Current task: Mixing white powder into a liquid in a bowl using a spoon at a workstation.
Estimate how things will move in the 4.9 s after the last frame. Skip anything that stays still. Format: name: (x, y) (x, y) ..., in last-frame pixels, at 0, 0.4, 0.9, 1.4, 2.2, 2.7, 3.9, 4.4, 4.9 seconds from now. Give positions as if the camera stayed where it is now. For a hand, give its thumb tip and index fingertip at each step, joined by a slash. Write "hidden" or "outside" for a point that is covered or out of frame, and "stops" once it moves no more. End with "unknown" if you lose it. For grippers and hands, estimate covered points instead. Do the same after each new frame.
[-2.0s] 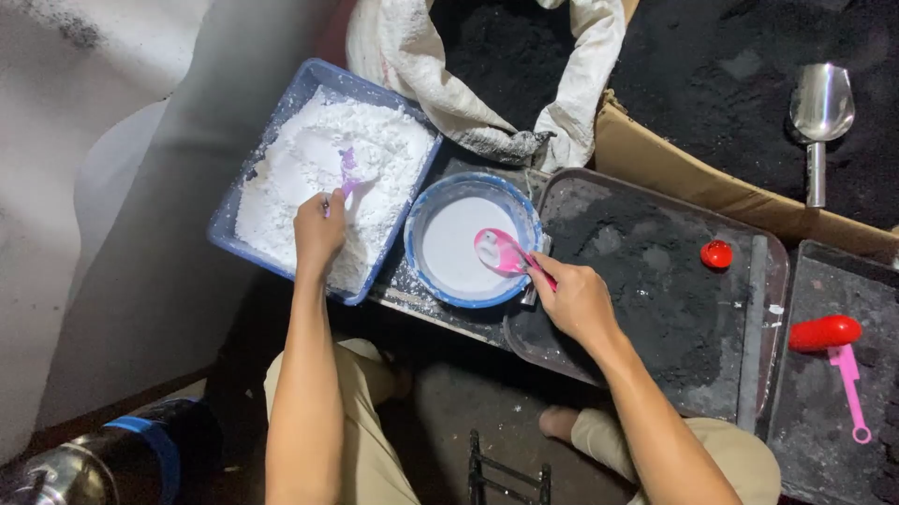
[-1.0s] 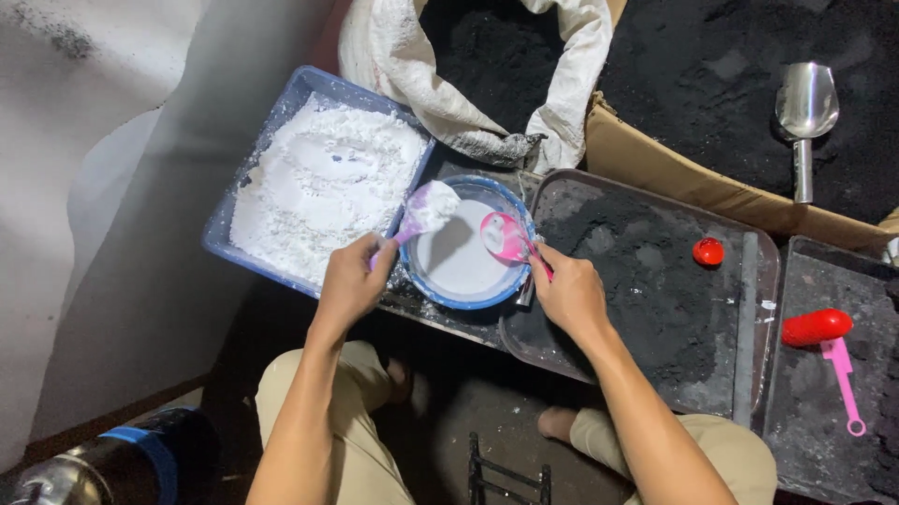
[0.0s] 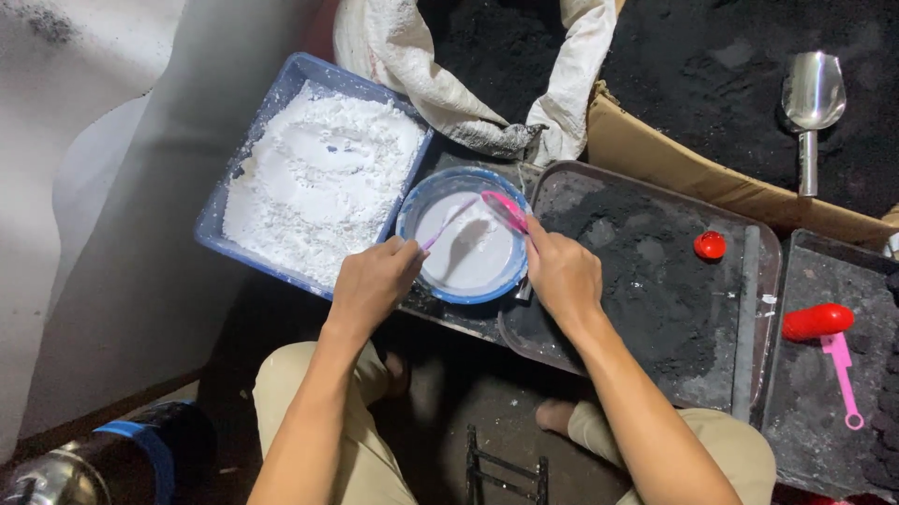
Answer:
purple plastic spoon: (441, 229) (337, 191) (313, 190) (312, 204) stops
pink plastic spoon: (515, 219) (480, 235) (480, 242) (474, 227) (480, 255) (482, 252) (499, 221) (486, 272) (458, 251)
left hand: (416, 254)/(411, 261) (333, 218)/(329, 234) (323, 210)/(295, 201) (406, 210)/(397, 222) (414, 208)/(405, 219) stops
right hand: (529, 243)/(527, 223) (505, 256)/(490, 245) (508, 260)/(496, 256) (497, 246)/(486, 233) (514, 272)/(500, 257) (503, 271)/(492, 256) (519, 229)/(521, 225) (505, 293)/(508, 298) (475, 268)/(473, 267)

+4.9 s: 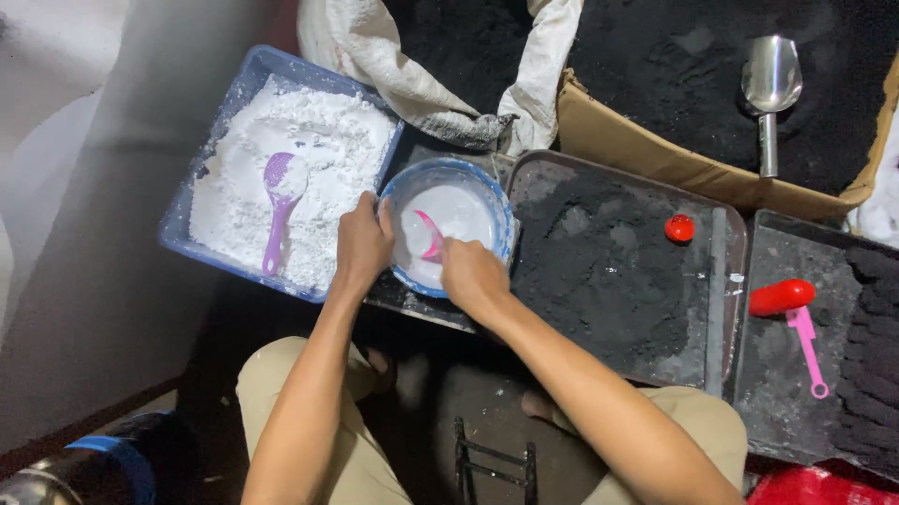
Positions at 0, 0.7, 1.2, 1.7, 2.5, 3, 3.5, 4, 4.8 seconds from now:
pink plastic spoon: (433, 244) (457, 262) (442, 246) (470, 233) (466, 230) (430, 240) (442, 230) (469, 212) (432, 247)
right hand: (449, 260)/(448, 260) (476, 274)/(478, 286) (464, 253)/(456, 254) (493, 232)/(490, 243) (465, 256)/(464, 258) (436, 249)/(431, 245) (475, 235)/(478, 240) (492, 217)/(493, 229) (453, 259)/(447, 260)

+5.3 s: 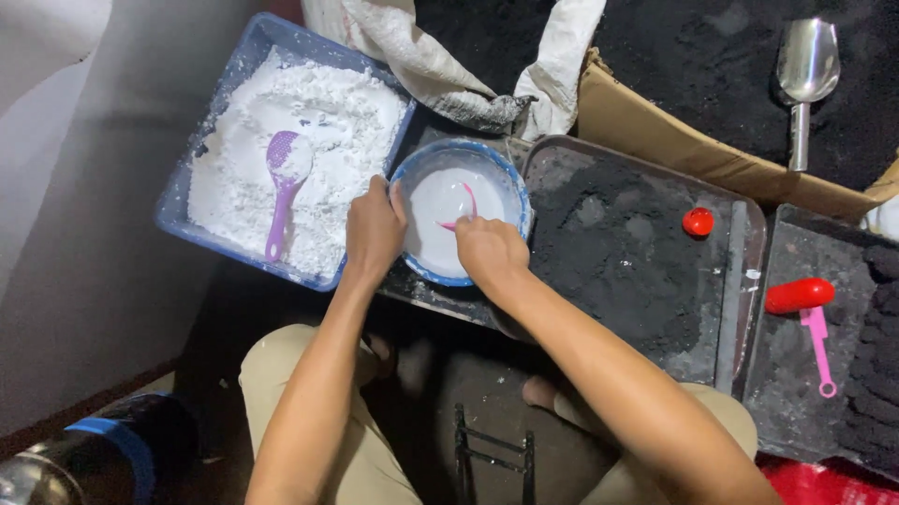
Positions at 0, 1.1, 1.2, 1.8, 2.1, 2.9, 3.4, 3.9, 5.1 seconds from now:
pink plastic spoon: (462, 217) (464, 213) (478, 217) (468, 198) (478, 183) (459, 257) (459, 195) (464, 242) (483, 189)
right hand: (474, 233)/(471, 239) (479, 221)/(475, 231) (492, 227)/(491, 237) (491, 203)/(463, 195) (508, 196)/(506, 201) (466, 268)/(476, 271) (484, 217)/(475, 195) (492, 253)/(467, 231) (514, 197)/(513, 199)

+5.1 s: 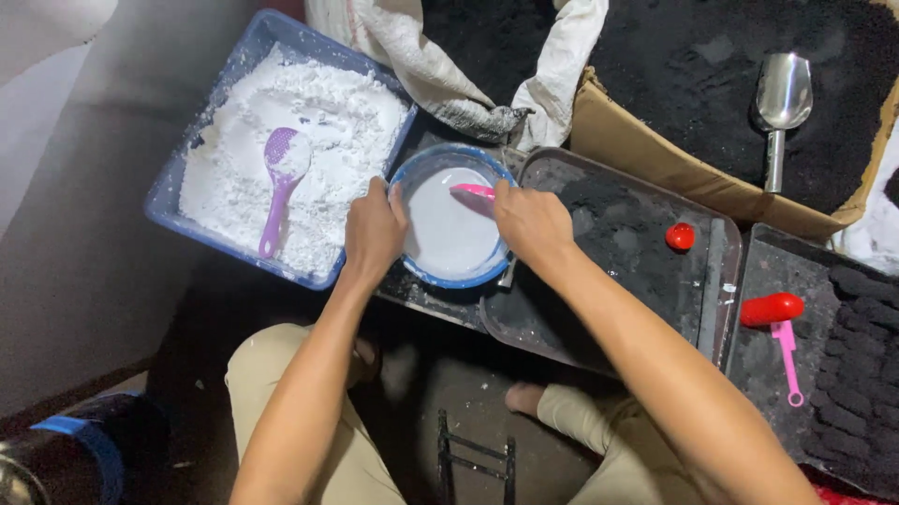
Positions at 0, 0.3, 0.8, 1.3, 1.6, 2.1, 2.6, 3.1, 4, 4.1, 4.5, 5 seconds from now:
pink plastic spoon: (483, 194) (453, 211) (481, 219) (495, 201) (480, 235) (445, 229) (474, 179) (457, 244) (473, 244) (462, 249) (452, 215) (474, 242)
right hand: (513, 203)/(511, 205) (485, 221)/(479, 223) (505, 214)/(502, 213) (512, 217)/(511, 221) (498, 259)/(498, 269) (458, 232)/(458, 249) (503, 193)/(488, 168) (494, 249)/(472, 234) (485, 264)/(488, 267) (483, 265)/(484, 246) (487, 234)/(469, 215) (492, 267)/(490, 263)

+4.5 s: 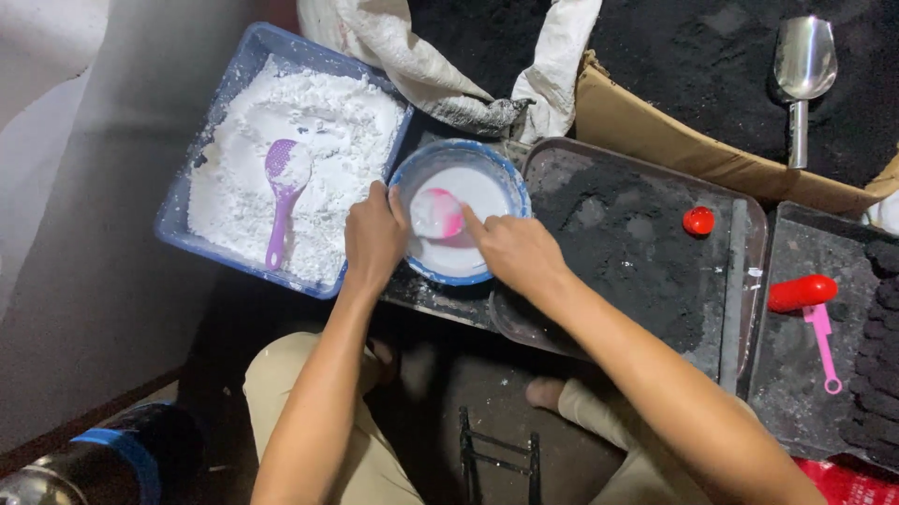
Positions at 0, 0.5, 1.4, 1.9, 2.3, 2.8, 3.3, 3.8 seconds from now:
purple plastic spoon: (285, 192) (285, 192) (285, 192) (285, 192) (285, 192) (276, 182) (209, 164) (271, 166)
pink plastic spoon: (451, 217) (479, 242) (469, 258) (467, 210) (485, 248) (496, 238) stops
left hand: (393, 191)/(390, 208) (392, 190)/(392, 208) (394, 192)/(393, 209) (395, 191)/(391, 206) (399, 186)/(382, 203) (280, 221)/(279, 234) (205, 200)/(201, 227) (267, 184)/(258, 217)
right hand: (488, 235)/(469, 216) (498, 266)/(496, 262) (479, 283)/(484, 283) (479, 217)/(479, 233) (507, 271)/(502, 267) (522, 257)/(507, 232) (535, 267)/(513, 237) (532, 264)/(512, 233)

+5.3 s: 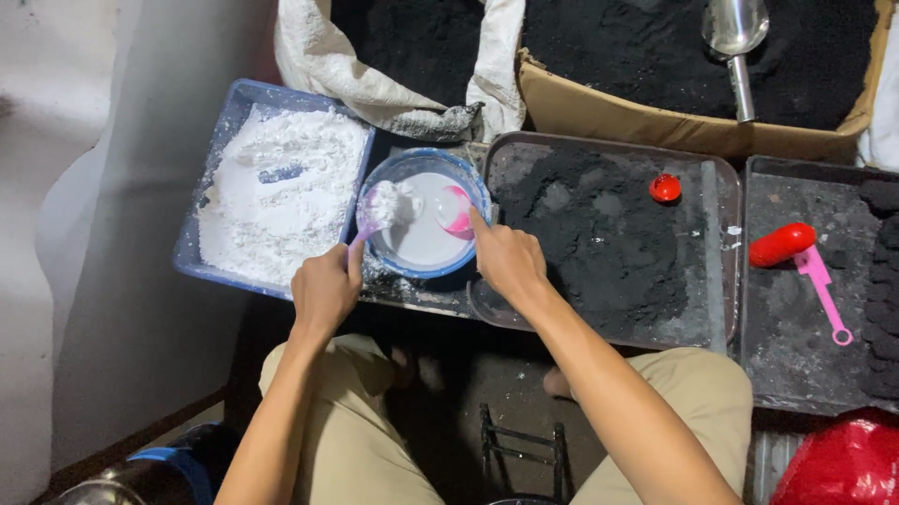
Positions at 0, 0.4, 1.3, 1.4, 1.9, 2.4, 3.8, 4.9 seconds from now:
purple plastic spoon: (368, 227) (400, 224) (271, 216) (269, 232) stops
pink plastic spoon: (464, 217) (472, 213) (433, 208) (432, 189) (426, 216) (433, 226) (419, 245) (409, 234)
left hand: (360, 246)/(349, 281) (389, 251)/(373, 263) (314, 218)/(300, 220) (340, 210)/(332, 220) (357, 202)/(353, 205) (353, 203)/(353, 201) (352, 203)/(355, 199) (357, 204)/(357, 194)
right hand: (483, 241)/(474, 218) (491, 239)/(478, 211) (461, 226)/(438, 211) (462, 215)/(442, 197) (450, 238)/(429, 222) (463, 250)/(454, 236) (449, 263)/(430, 251) (432, 255)/(422, 247)

